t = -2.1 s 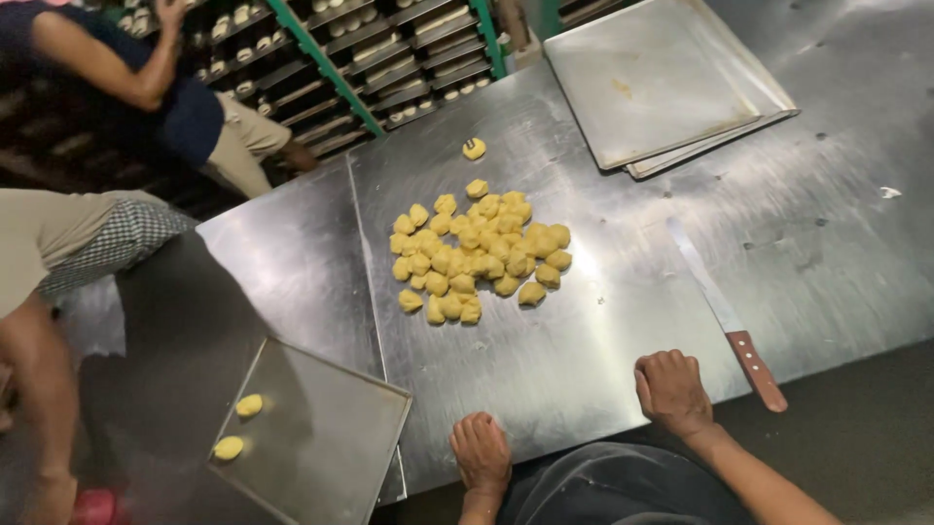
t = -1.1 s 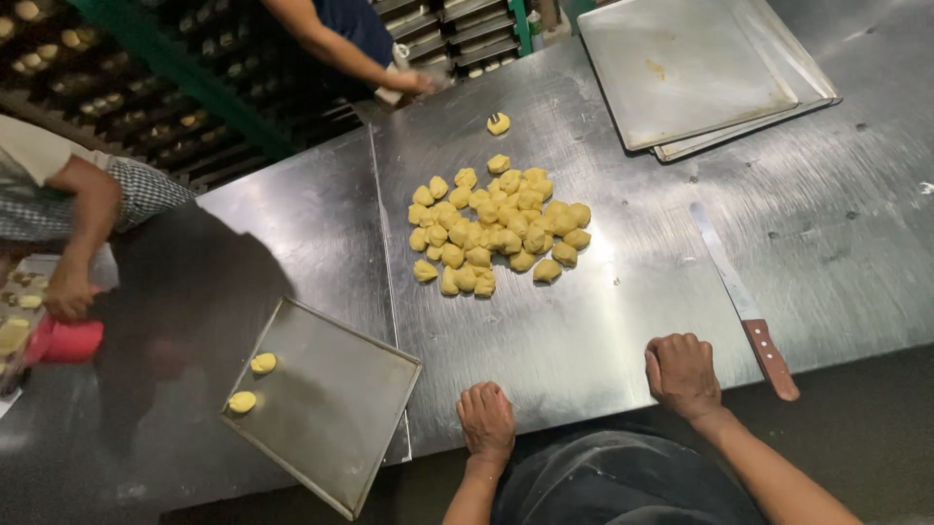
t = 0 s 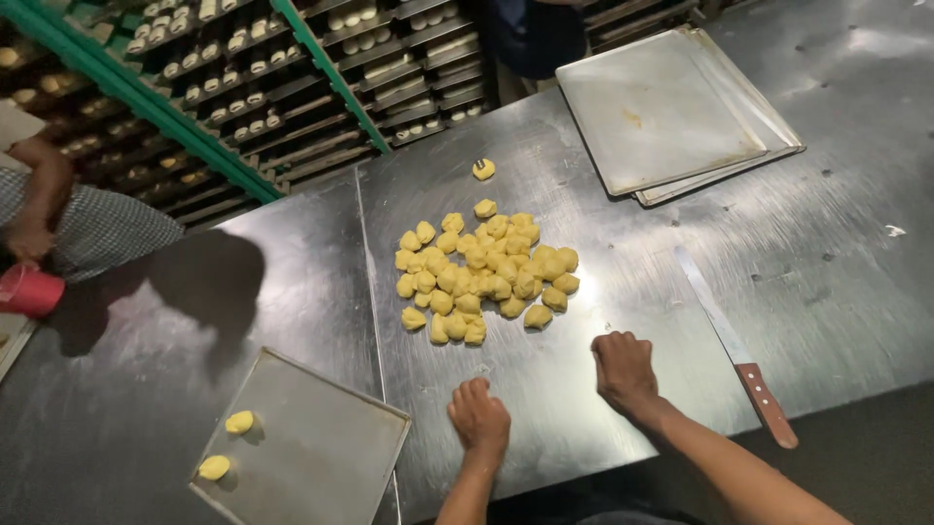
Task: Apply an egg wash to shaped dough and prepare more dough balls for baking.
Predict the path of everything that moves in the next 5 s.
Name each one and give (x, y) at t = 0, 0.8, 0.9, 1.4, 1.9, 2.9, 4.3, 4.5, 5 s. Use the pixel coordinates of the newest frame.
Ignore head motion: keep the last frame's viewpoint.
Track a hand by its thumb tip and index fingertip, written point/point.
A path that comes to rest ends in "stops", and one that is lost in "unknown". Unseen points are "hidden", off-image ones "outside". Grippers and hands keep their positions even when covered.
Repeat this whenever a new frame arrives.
yellow dough ball: hidden (468, 437) hidden hidden hidden hidden (523, 410) (530, 412) (519, 421)
left hand: (489, 398)/(485, 383) (476, 432)/(463, 423) (481, 419)/(474, 405) (535, 416)/(535, 402) (479, 411)/(473, 396) (495, 391)/(491, 376) (529, 421)/(517, 396) (545, 428)/(526, 402) (466, 444)/(441, 424)
right hand: (597, 355)/(595, 351) (630, 378)/(637, 369) (612, 365)/(616, 360) (558, 376)/(552, 369) (592, 360)/(597, 350) (565, 357)/(568, 347) (603, 400)/(605, 369) (605, 403)/(609, 373) (645, 367)/(656, 354)

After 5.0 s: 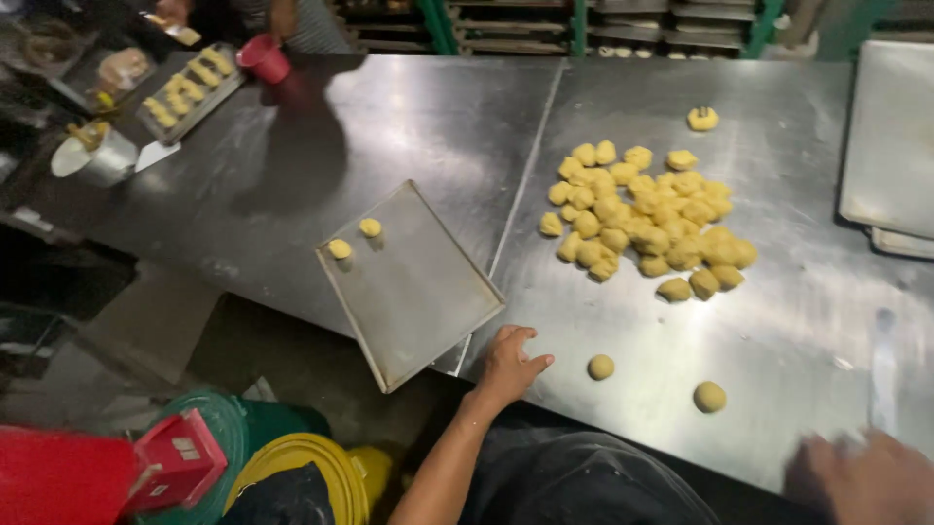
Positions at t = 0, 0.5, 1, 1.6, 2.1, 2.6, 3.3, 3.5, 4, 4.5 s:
long knife with wooden handle: (884, 401) (764, 362) (662, 329) (611, 314) (670, 350) (682, 354) (658, 346) (663, 344) (667, 350) (715, 383)
yellow dough ball: (709, 397) (709, 397) (709, 397) (715, 403) (690, 397) (694, 389) (704, 394) (701, 392) (693, 391) (686, 394)
left hand: (551, 361)/(537, 333) (543, 357)/(540, 340) (594, 398)/(602, 357) (573, 387)/(571, 383) (606, 412)/(606, 398) (618, 405)/(615, 394) (604, 394)/(601, 384) (609, 393)/(604, 385) (605, 397)/(604, 386) (643, 422)/(634, 412)
right hand: (771, 405)/(793, 401) (680, 383)/(683, 377) (615, 387)/(621, 379) (699, 411)/(722, 388) (673, 400)/(708, 386) (677, 395)/(707, 375) (692, 395)/(709, 384) (694, 393)/(707, 383) (681, 411)/(712, 394) (679, 407)/(699, 404)

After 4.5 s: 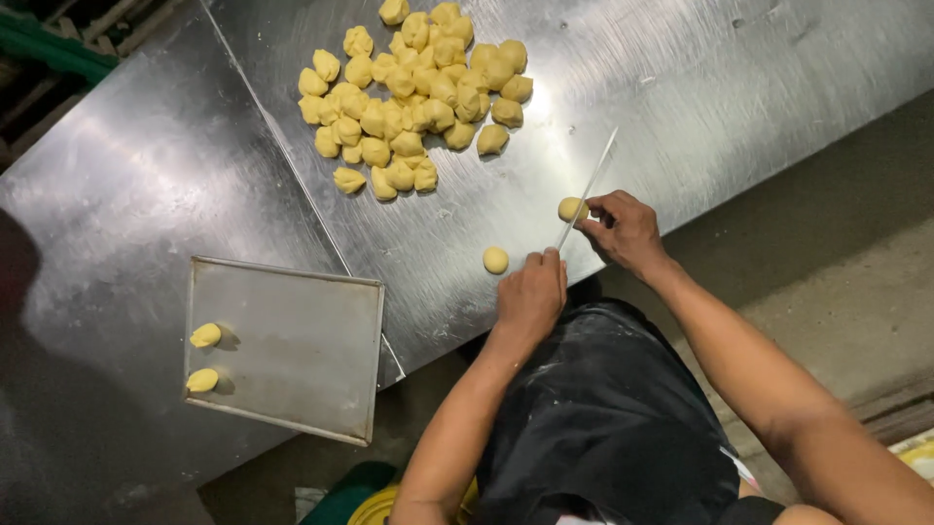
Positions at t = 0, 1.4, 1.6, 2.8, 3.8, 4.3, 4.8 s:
long knife with wooden handle: (581, 209) (464, 315) (431, 304) (472, 308) (450, 198) (720, 64) (718, 84)
yellow dough ball: (495, 260) (495, 260) (495, 260) (498, 252) (490, 237) stops
yellow dough ball: (572, 210) (549, 208) (553, 200) stops
left hand: (561, 268)/(550, 264) (462, 374)/(454, 351) (444, 352)/(435, 337) (473, 356)/(470, 345) (444, 293)/(439, 272) unknown
right hand: (576, 223)/(587, 205) (561, 223)/(573, 199) (529, 258)/(535, 225) (505, 268)/(505, 241) (505, 300)/(508, 283) (663, 182)/(677, 168) (712, 153)/(738, 135)

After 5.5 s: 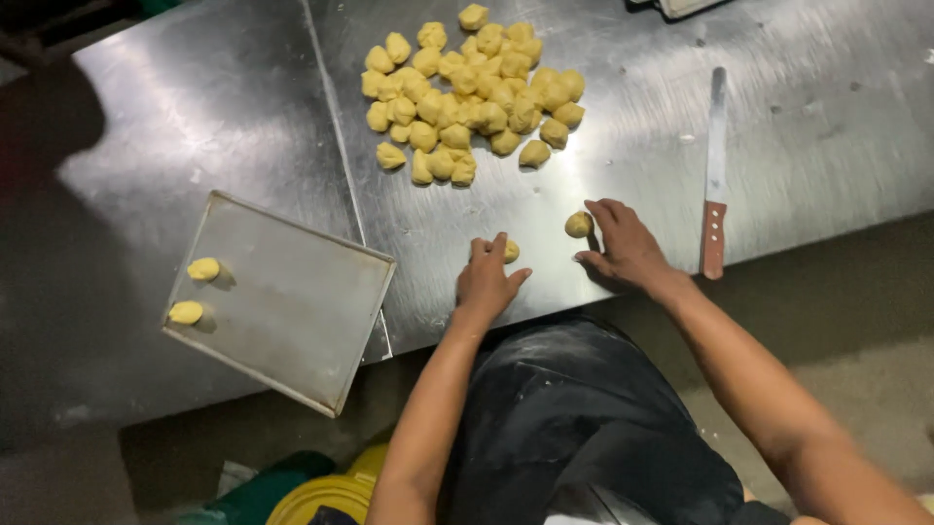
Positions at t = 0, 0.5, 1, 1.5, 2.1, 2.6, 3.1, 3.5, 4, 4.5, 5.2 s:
long knife with wooden handle: (715, 176) (715, 176) (715, 176) (715, 176) (715, 176) (715, 176) (709, 161) (755, 147) (766, 132) (750, 124) (750, 124)
yellow dough ball: (506, 251) (420, 291) (282, 329) (237, 325) (216, 288) (190, 289) stops
yellow dough ball: (579, 225) (509, 219) (249, 199) (204, 189) stops
left hand: (524, 273)/(501, 235) (434, 295)/(412, 274) (290, 330)/(265, 322) (237, 326)/(216, 322) (219, 287)/(198, 288) (320, 379)/(336, 368) (406, 245)/(421, 219) (435, 226)/(447, 206) (430, 232)/(438, 215) (426, 233)/(433, 222) (400, 238)/(407, 233)
right hand: (580, 251)/(591, 203) (512, 225)/(518, 201) (269, 207)/(264, 180) (218, 194)/(211, 177) (295, 209)/(293, 185) (551, 241)/(561, 225) (693, 211)/(725, 200) (713, 194)/(748, 189) (712, 181)/(744, 170) (599, 152)/(607, 127) (478, 115)/(468, 80)

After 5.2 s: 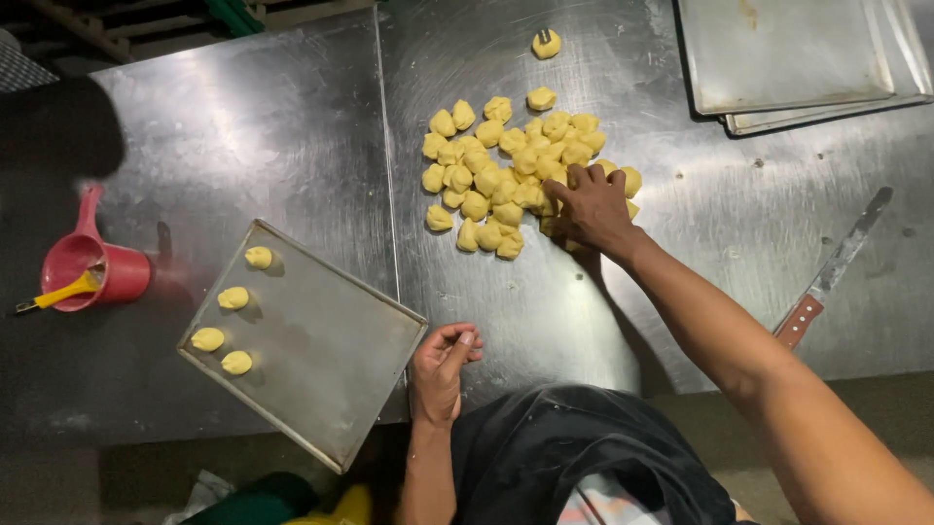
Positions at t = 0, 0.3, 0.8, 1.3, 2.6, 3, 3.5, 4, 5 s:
yellow dough piece: hidden (548, 234) (541, 307) (531, 321) hidden hidden hidden hidden hidden
yellow dough piece: hidden hidden (598, 299) (632, 246) stops
left hand: (468, 336)/(473, 329) (514, 315)/(514, 304) (555, 308)/(550, 301) (539, 327)/(535, 308) (498, 358)/(490, 352) (530, 260)/(518, 257) (501, 347)/(498, 332) (522, 275)/(516, 262) (522, 278)/(517, 264)
right hand: (555, 220)/(550, 188) (552, 260)/(556, 238) (572, 303)/(582, 279) (559, 332)/(550, 308) (652, 355)/(660, 346) (621, 275)/(630, 271) (652, 344)/(661, 337) (640, 275)/(648, 272) (636, 259)/(643, 253)

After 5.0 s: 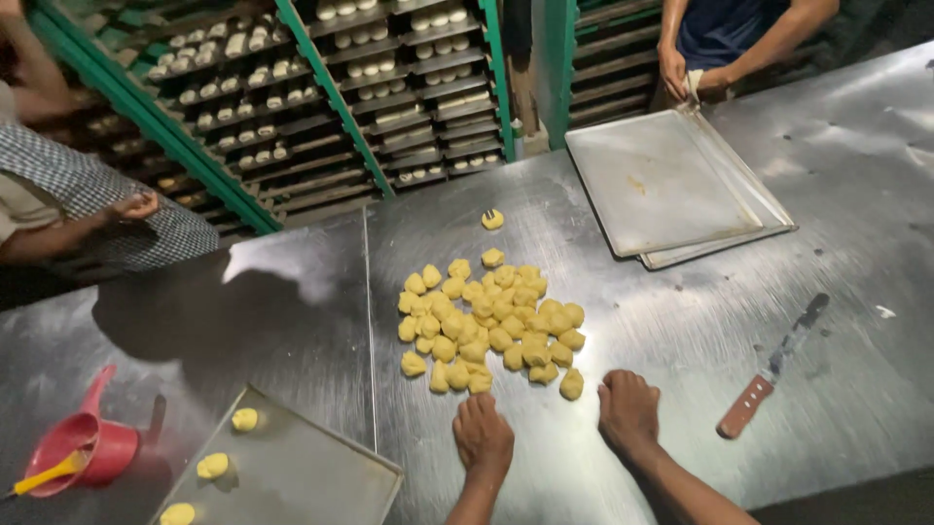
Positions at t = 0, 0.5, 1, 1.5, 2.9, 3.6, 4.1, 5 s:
left hand: (496, 416)/(489, 403) (485, 502)/(478, 490) (482, 394)/(477, 384) (467, 477)/(460, 468) (489, 419)/(484, 402) (477, 449)/(470, 430) (498, 474)/(499, 457) (514, 500)/(510, 471)
right hand: (600, 389)/(605, 383) (643, 478)/(644, 467) (593, 381)/(596, 372) (624, 448)/(627, 435) (598, 392)/(601, 385) (633, 419)/(636, 404) (605, 452)/(600, 440) (607, 478)/(603, 447)

